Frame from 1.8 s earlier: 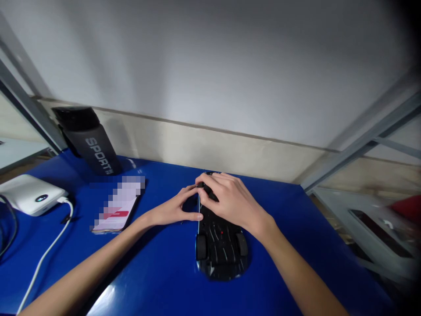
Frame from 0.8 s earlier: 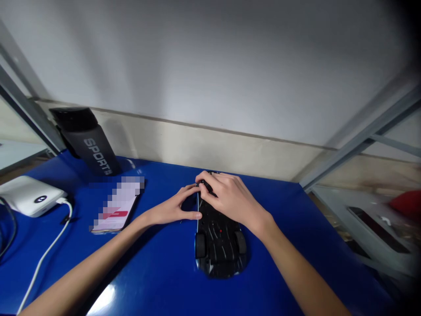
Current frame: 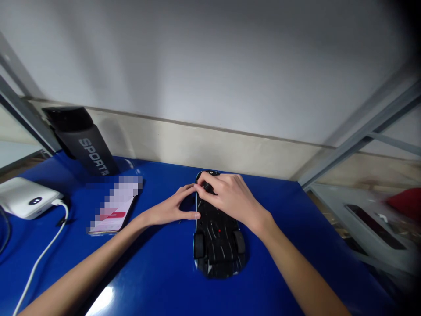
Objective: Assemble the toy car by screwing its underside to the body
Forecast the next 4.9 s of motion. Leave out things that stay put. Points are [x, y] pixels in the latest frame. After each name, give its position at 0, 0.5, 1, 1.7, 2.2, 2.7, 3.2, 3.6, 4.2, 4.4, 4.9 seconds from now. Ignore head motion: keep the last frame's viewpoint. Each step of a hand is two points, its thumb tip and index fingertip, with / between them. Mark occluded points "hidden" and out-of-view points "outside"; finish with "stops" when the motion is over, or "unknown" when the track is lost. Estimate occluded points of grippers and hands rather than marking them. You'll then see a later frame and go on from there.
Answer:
black-handled screwdriver: [207, 187] [207, 188] [208, 190] [213, 177] [249, 188] [252, 188] [256, 186] [260, 185] stops
left hand: [197, 216]/[201, 185] [197, 216]/[202, 187] [197, 217]/[203, 188] [198, 213]/[204, 186] [181, 217]/[181, 215] [183, 222]/[182, 225] [231, 204]/[229, 204] [240, 210]/[240, 209] [240, 206]/[236, 209] stops
right hand: [201, 187]/[201, 189] [203, 186]/[198, 187] [204, 190]/[199, 187] [204, 175]/[205, 182] [260, 179]/[254, 185] [264, 180]/[259, 185] [270, 179]/[264, 184] [272, 177]/[267, 183] stops

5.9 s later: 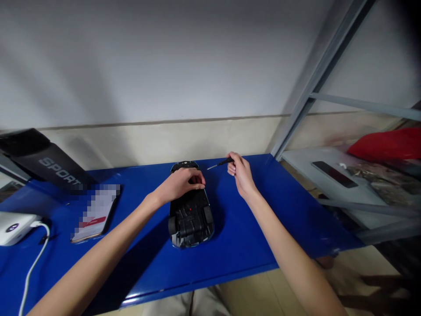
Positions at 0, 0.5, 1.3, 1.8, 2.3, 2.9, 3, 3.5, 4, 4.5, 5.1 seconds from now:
black-handled screwdriver: [222, 163] [220, 164] [211, 172] [210, 175] stops
left hand: [205, 186]/[205, 186] [191, 169]/[194, 169] [173, 180]/[173, 169] stops
right hand: [231, 153]/[228, 159] [229, 153]/[226, 159] [213, 162]/[212, 171] [211, 165]/[211, 173] [207, 169]/[209, 170] [211, 167]/[205, 162] [211, 167]/[206, 160] [209, 171]/[205, 165] stops

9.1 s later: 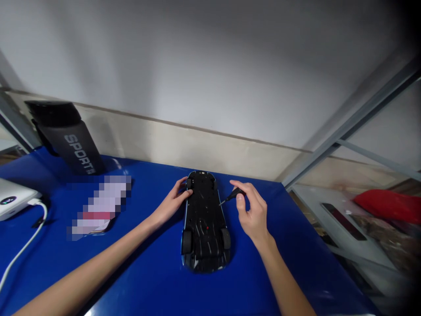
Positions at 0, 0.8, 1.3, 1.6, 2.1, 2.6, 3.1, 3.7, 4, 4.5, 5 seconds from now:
right hand: [238, 196]/[231, 183] [236, 193]/[232, 182] [234, 194]/[230, 182] [238, 193]/[233, 182] [237, 192]/[235, 188] [233, 193]/[237, 196] [233, 192]/[245, 203] [233, 192]/[241, 201] [233, 192]/[238, 200] [235, 191]/[239, 199] [229, 192]/[231, 197]

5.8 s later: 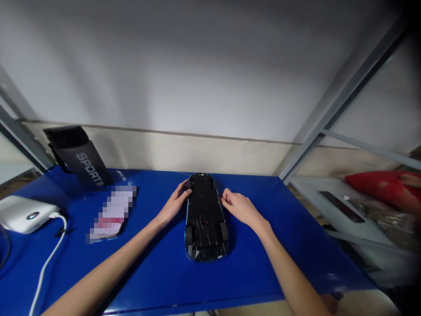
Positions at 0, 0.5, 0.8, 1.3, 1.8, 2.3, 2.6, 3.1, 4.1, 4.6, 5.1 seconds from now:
right hand: [223, 199]/[227, 203] [224, 194]/[226, 201] [224, 195]/[225, 201] [224, 195]/[225, 201] [224, 195]/[226, 202] [224, 195]/[226, 201] [224, 195]/[226, 201] [224, 195]/[225, 201] [223, 202]/[230, 205] [224, 187]/[229, 186] [230, 182]/[232, 183]

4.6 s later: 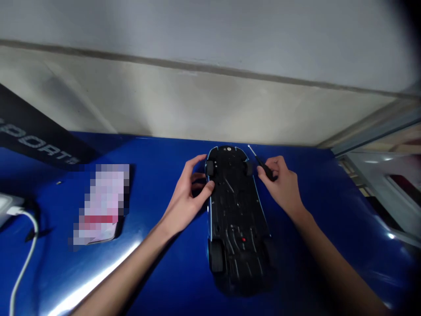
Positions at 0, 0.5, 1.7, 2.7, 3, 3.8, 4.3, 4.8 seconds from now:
black-handled screwdriver: [261, 163] [273, 162] [217, 185] [218, 191] [217, 194] [213, 195] [217, 199] [219, 208]
left hand: [214, 184]/[207, 158] [211, 186]/[207, 161] [203, 180]/[211, 171] stops
right hand: [258, 170]/[267, 169] [275, 166]/[275, 166] [207, 190]/[211, 194] [204, 192]/[212, 194] [209, 193]/[207, 191] [207, 197]/[206, 195] [211, 200]/[206, 195] [210, 212]/[209, 207]

